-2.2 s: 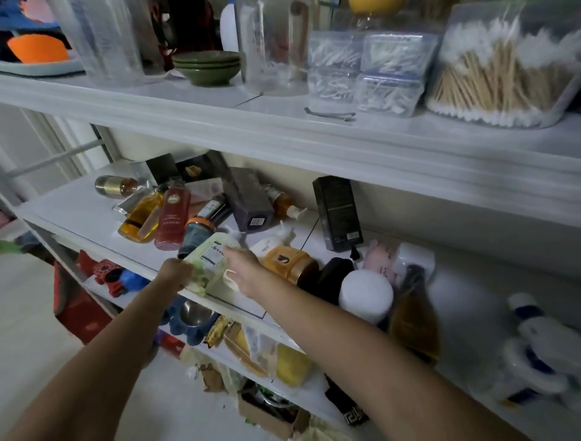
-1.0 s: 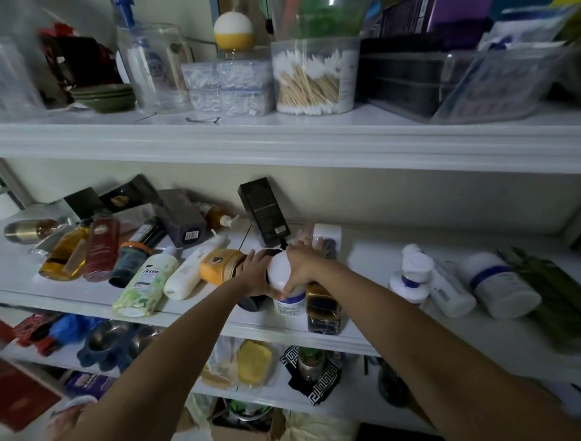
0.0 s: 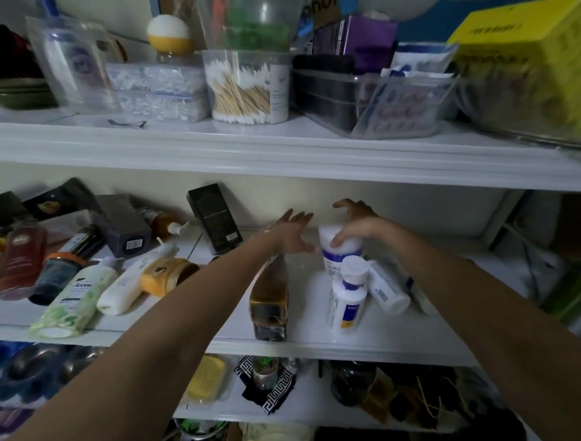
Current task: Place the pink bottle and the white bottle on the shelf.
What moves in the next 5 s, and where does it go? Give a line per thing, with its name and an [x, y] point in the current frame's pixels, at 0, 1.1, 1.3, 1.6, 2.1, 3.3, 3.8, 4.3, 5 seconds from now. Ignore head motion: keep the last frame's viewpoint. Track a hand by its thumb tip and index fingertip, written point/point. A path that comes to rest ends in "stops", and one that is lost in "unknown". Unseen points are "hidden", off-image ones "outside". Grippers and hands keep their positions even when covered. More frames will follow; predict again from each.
white jar with blue band: [340, 247] [333, 270] stops
orange jar: [168, 276] [168, 276] [168, 276] [163, 276] [161, 283] [149, 292] stops
pink pump bottle: [249, 259] [249, 259] [249, 259] [249, 259] [249, 259] [256, 257] [245, 253] [232, 249] [136, 257]
black pump bottle: [202, 288] [202, 288] [202, 288] [202, 288] [202, 288] [194, 278] [192, 276] [155, 275] [155, 275]
left hand: [316, 249]/[311, 213] [170, 263]/[167, 229] [145, 281]/[159, 246] [147, 271]/[156, 246] [140, 279]/[145, 282] [229, 223]/[236, 234] [221, 225]/[224, 236] [170, 239]/[173, 245] [136, 230]/[150, 248]
right hand: [330, 244]/[334, 204] [253, 215]/[259, 187] [187, 248]/[200, 229] [163, 278]/[182, 267] [173, 276]/[174, 259] [238, 269]/[240, 270] unknown

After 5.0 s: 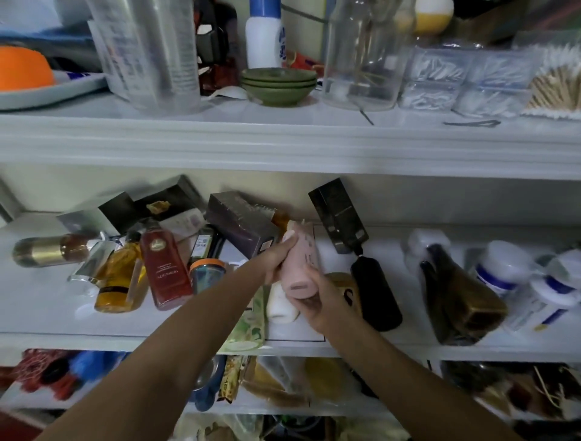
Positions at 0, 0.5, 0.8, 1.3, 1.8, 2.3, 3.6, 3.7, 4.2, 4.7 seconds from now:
white pump bottle with pink sticker: [281, 302] [281, 302] [287, 285] [288, 290] [288, 294] [288, 305] stops
pink pump bottle: [299, 262] [323, 288] [319, 293] [318, 297] [320, 297] [321, 301] stops
black box with gold emblem: [338, 216] [338, 216] [338, 216] [338, 216] [338, 216] [338, 216] [338, 216] [330, 224] stops
left hand: [302, 233]/[304, 251] [321, 290]/[312, 286] [301, 296]/[280, 264] [298, 305]/[279, 272] [299, 308]/[281, 279] [217, 265]/[197, 241] [289, 244]/[270, 219] [294, 241]/[276, 216] [322, 236]/[298, 212] [310, 229]/[311, 222]
right hand: [301, 264]/[294, 273] [312, 299]/[310, 310] [309, 308]/[311, 320] [312, 319]/[318, 323] [312, 322]/[318, 316] [280, 257]/[290, 236] [336, 253]/[350, 241] [336, 252]/[347, 243] [340, 249]/[342, 251] [340, 250]/[341, 249]

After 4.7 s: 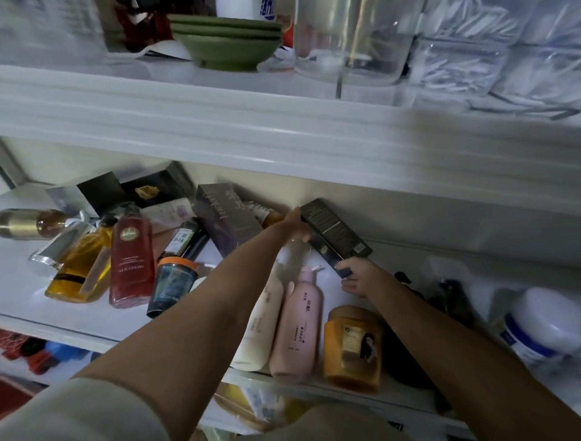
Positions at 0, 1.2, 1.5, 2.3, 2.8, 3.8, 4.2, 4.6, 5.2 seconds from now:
black box with gold emblem: [334, 236] [335, 239] [318, 240] outside outside outside outside stops
left hand: [303, 238]/[306, 231] [293, 241]/[296, 217] [294, 234]/[288, 211] [14, 197]/[7, 178] outside outside [53, 165]/[68, 163] [110, 174]/[125, 168] [111, 204]/[131, 189]
right hand: [335, 268]/[338, 267] [372, 271]/[371, 266] [354, 275]/[355, 273] [117, 265]/[125, 262] outside outside [43, 182]/[46, 180] [148, 183]/[166, 176] [158, 189]/[168, 161]

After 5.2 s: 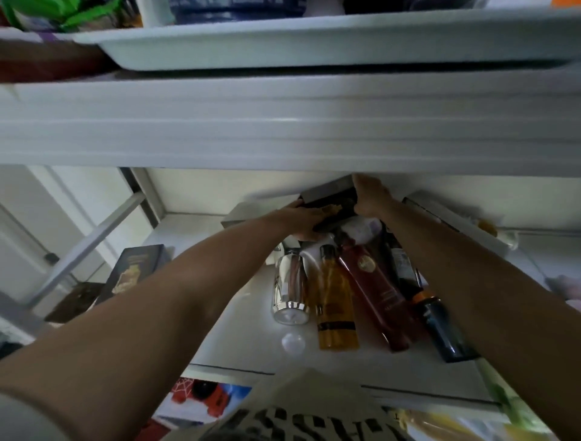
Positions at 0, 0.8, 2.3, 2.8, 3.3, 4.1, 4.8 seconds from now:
black box with gold emblem: [329, 198] [321, 213] [140, 262] [130, 271] stops
shiny silver pump bottle: [290, 286] [290, 286] [290, 286] [290, 286] [270, 284] [253, 325] [253, 325]
brown pump bottle with gold label: [234, 263] [234, 263] [234, 263] [234, 263] [234, 263] [232, 268] [236, 308]
yellow bottle with black cap: [334, 302] [334, 302] [334, 302] [334, 302] [334, 302] [327, 292] [313, 337]
left hand: [324, 232]/[328, 211] [283, 241]/[286, 213] [121, 266]/[126, 279] [121, 240]/[119, 233] [276, 295]/[280, 297] [216, 286]/[215, 248] [254, 321]/[221, 302]
right hand: [356, 208]/[356, 175] [360, 199]/[358, 189] [136, 272]/[152, 266] [153, 265]/[151, 270] [285, 284]/[289, 284] [304, 327]/[342, 283] [305, 341]/[326, 310]

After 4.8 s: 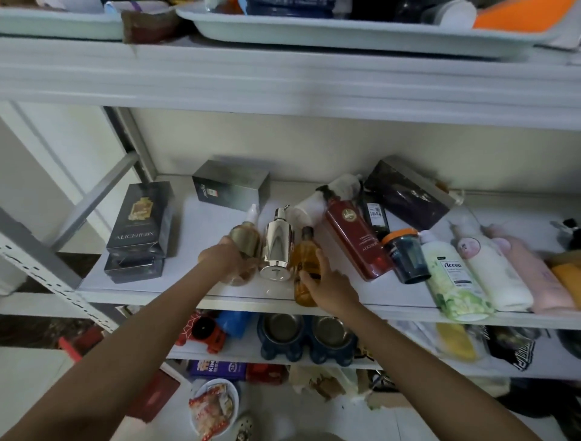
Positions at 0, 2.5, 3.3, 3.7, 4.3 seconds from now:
brown pump bottle with gold label: [242, 249] [237, 269] stops
yellow bottle with black cap: [307, 268] [275, 254] stops
tall white bottle: [326, 199] [327, 198] [224, 202] [200, 243] [211, 251]
left hand: [257, 260]/[227, 247] [251, 231]/[242, 211] [239, 178]/[229, 185] [213, 224]/[198, 214] [223, 233]/[205, 215]
right hand: [302, 270]/[316, 249] [296, 199]/[306, 209] [209, 217]/[228, 221] [193, 251]/[212, 250] [261, 197]/[278, 176]

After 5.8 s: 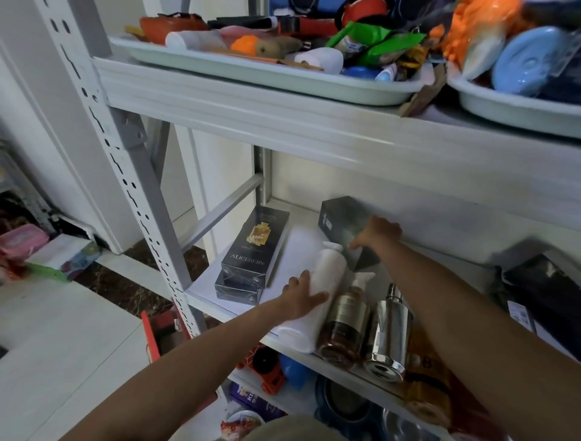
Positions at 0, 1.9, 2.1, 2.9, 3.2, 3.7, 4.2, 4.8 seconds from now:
tall white bottle: [314, 297] [306, 309] [306, 309] [306, 309] [306, 309] [306, 309] [306, 309] hidden
grey-green box: [350, 229] [291, 243] [297, 241] [290, 251] [281, 244] [281, 244] hidden hidden
left hand: [325, 293]/[306, 270] [267, 257]/[280, 258] [273, 250]/[283, 252] [277, 240]/[280, 253] [339, 247]/[330, 224] [576, 359]/[553, 310] outside outside
right hand: [349, 246]/[373, 225] [337, 279]/[310, 283] [282, 233]/[329, 243] [301, 250]/[310, 247] [404, 282]/[407, 269] outside outside outside

